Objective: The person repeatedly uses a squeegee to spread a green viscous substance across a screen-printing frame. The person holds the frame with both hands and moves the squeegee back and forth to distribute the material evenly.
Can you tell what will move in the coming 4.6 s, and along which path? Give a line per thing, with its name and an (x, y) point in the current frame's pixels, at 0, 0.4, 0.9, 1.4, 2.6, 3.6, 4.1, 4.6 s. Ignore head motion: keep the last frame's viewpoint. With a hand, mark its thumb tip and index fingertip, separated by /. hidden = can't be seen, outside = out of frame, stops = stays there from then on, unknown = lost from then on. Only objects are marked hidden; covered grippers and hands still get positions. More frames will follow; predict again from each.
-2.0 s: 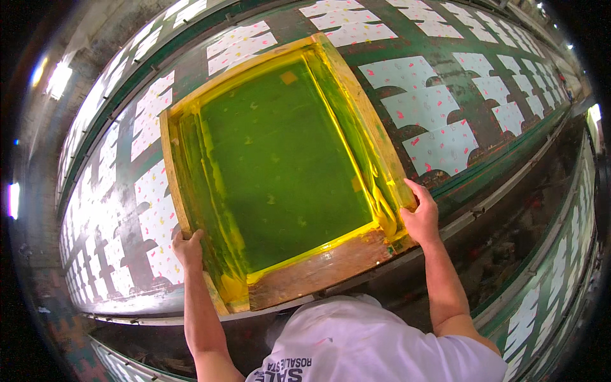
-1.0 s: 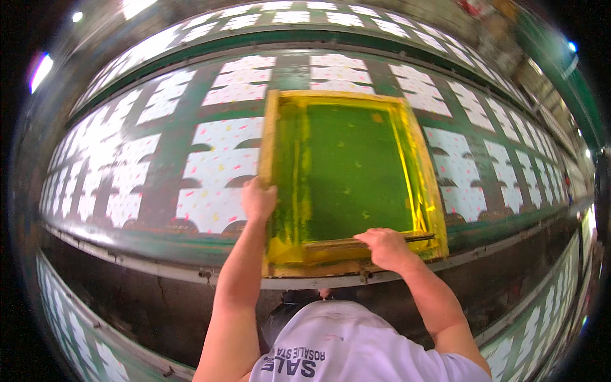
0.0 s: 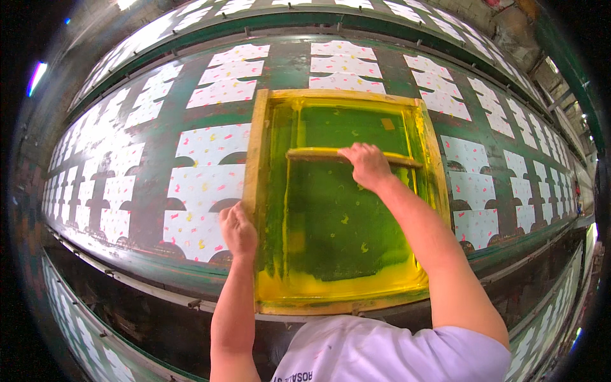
wooden screen-printing frame with green mesh: (346, 194) (344, 189) (344, 193) (345, 204) (362, 196) (397, 188) (460, 192) (473, 195)
wooden squeegee: (355, 157) (354, 108) (359, 129) (367, 234) (352, 290) (393, 286) (465, 270) (478, 267)
left hand: (239, 206)/(243, 203) (235, 212)/(235, 213) (237, 209)/(238, 212) (248, 201)/(244, 199) (248, 205)/(231, 207) (261, 207)/(252, 206) (376, 215)/(365, 211) (404, 215)/(395, 211)
right hand: (359, 158)/(342, 152) (357, 109)/(343, 102) (359, 129)/(349, 122) (365, 238)/(355, 230) (430, 261)/(446, 237) (468, 241)/(474, 224) (502, 238)/(507, 224) (508, 238)/(513, 224)

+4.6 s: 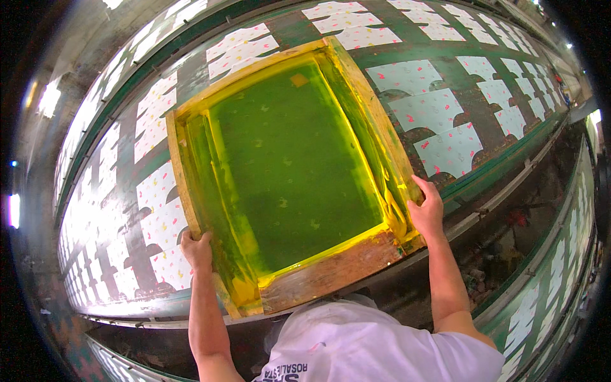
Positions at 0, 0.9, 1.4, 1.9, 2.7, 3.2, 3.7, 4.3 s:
wooden screen-printing frame with green mesh: (288, 174) (288, 186) (284, 188) (283, 183) (283, 174) (283, 180) (292, 185) (297, 174)
wooden squeegee: (329, 268) (328, 257) (325, 263) (286, 152) (268, 88) (298, 166) (333, 258) (333, 273)
left hand: (207, 234)/(199, 233) (215, 223)/(204, 220) (212, 216)/(201, 214) (205, 222)/(198, 222) (198, 230)/(196, 229) (198, 222)/(199, 221) (209, 214)/(197, 212) (205, 215)/(196, 224)
right hand: (410, 202)/(413, 176) (330, 262)/(314, 256) (333, 268)/(315, 262) (289, 153)/(273, 153) (272, 86)/(258, 85) (303, 167)/(284, 167) (338, 261)/(317, 255) (349, 281)/(343, 261)

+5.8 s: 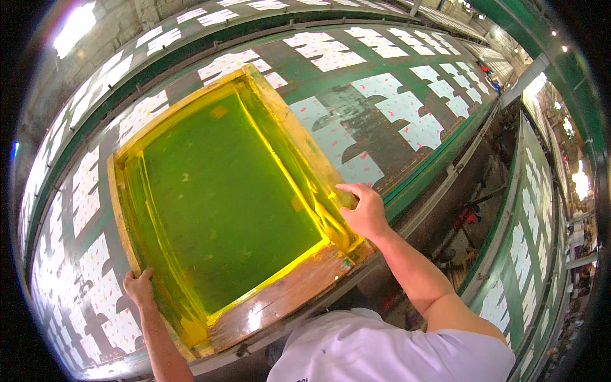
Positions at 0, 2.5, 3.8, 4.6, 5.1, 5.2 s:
wooden screen-printing frame with green mesh: (227, 201) (314, 171) (304, 166) (319, 170) (313, 165) (309, 163)
wooden squeegee: (279, 297) (370, 224) (279, 91) (363, 210) (379, 229) (383, 226)
left hand: (146, 270)/(142, 272) (251, 215)/(234, 217) (232, 228)/(230, 230) (236, 213)/(221, 215) (240, 215)/(221, 225) (236, 216)/(219, 230)
right hand: (343, 207)/(339, 186) (378, 229)/(361, 228) (279, 95)/(267, 97) (365, 214)/(346, 216) (372, 255)/(361, 239) (385, 246)/(374, 231)

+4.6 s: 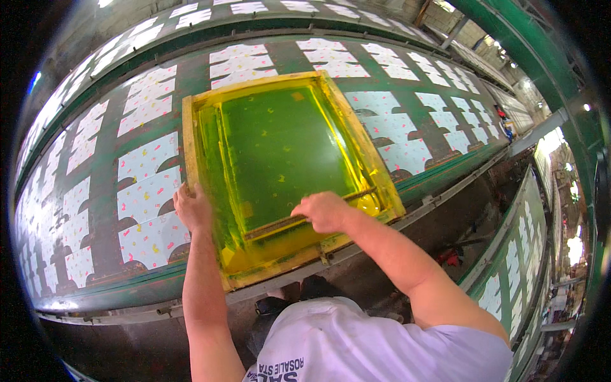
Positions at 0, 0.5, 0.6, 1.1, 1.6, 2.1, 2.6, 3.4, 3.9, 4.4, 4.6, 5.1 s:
wooden screen-printing frame with green mesh: (284, 167) (284, 163) (282, 161) (290, 157) (288, 156) (331, 137) (384, 132) (376, 144) (386, 141) (388, 144) (388, 143) (380, 139)
wooden squeegee: (312, 214) (320, 236) (324, 233) (318, 235) (319, 237) (368, 206) (422, 188) (432, 185) (428, 180) (429, 181) (421, 167) (379, 102)
left hand: (196, 187)/(185, 185) (202, 190)/(185, 195) (198, 190)/(182, 199) (193, 193)/(178, 203) (196, 202)/(183, 205) (218, 178)/(214, 177) (314, 161)/(301, 162) (333, 158)/(320, 159) (335, 157)/(320, 148) (336, 156)/(320, 146) (337, 157)/(323, 148) (333, 156)/(324, 157)
right hand: (314, 219)/(296, 216) (308, 261)/(303, 242) (323, 255)/(317, 238) (376, 191)/(383, 169) (381, 188)/(382, 165) (410, 166)/(408, 148) (443, 160)/(441, 147) (444, 185)/(439, 172) (429, 184)/(418, 179) (432, 186)/(423, 181) (422, 172)/(414, 166) (381, 106)/(370, 102)

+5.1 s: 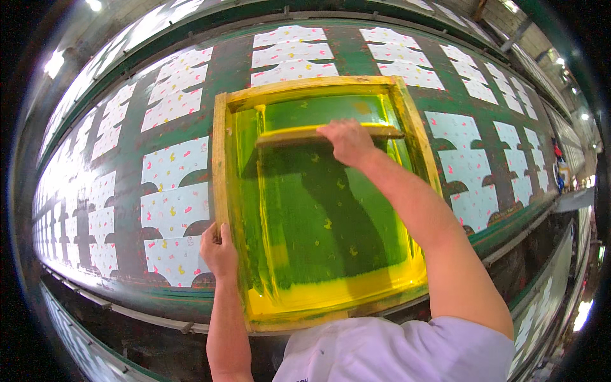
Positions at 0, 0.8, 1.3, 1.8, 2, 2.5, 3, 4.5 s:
wooden screen-printing frame with green mesh: (323, 196) (323, 194) (328, 202) (333, 201) (336, 192) (345, 198) (338, 195) (467, 177)
wooden squeegee: (330, 136) (327, 114) (352, 237) (352, 292) (353, 298) (349, 293) (351, 299) (480, 250)
left hand: (223, 226)/(217, 223) (219, 229)/(216, 229) (226, 218)/(214, 213) (232, 214)/(219, 207) (231, 212)/(216, 211) (221, 214)/(206, 223) (228, 226)/(210, 225) (392, 201)/(379, 199)
right hand: (339, 139)/(322, 131) (333, 113)/(319, 111) (359, 238)/(338, 232) (361, 299)/(340, 284) (363, 310)/(346, 292) (430, 251)/(444, 226) (433, 245)/(442, 221) (508, 212)/(511, 197)

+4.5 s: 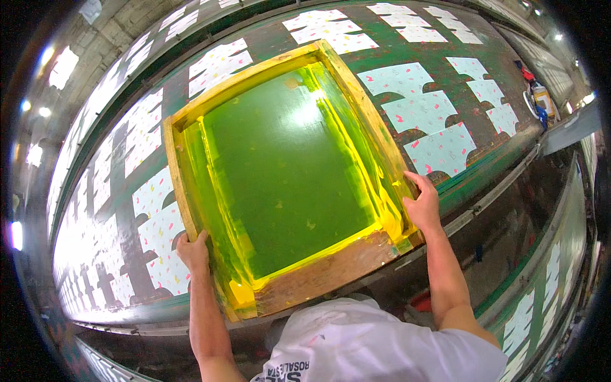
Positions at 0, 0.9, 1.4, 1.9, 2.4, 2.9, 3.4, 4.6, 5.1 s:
wooden screen-printing frame with green mesh: (286, 179) (290, 181) (287, 187) (288, 185) (280, 179) (274, 173) (275, 177) (281, 183) (274, 176)
wooden squeegee: (325, 271) (318, 262) (323, 277) (309, 240) (273, 152) (253, 97) (240, 130) (294, 168) (270, 87)
left hand: (203, 232)/(196, 233) (202, 209)/(195, 200) (209, 205)/(198, 196) (204, 215)/(193, 202) (203, 222)/(195, 208) (199, 213)/(189, 214) (183, 218)/(189, 225) (189, 206)/(189, 209) (188, 214)/(187, 216)
right hand: (409, 197)/(407, 173) (320, 272)/(304, 262) (332, 283)/(315, 275) (312, 249)/(298, 242) (274, 157)/(262, 155) (257, 94)/(243, 94) (242, 129)/(233, 132) (304, 167)/(289, 165) (274, 86)/(262, 85)

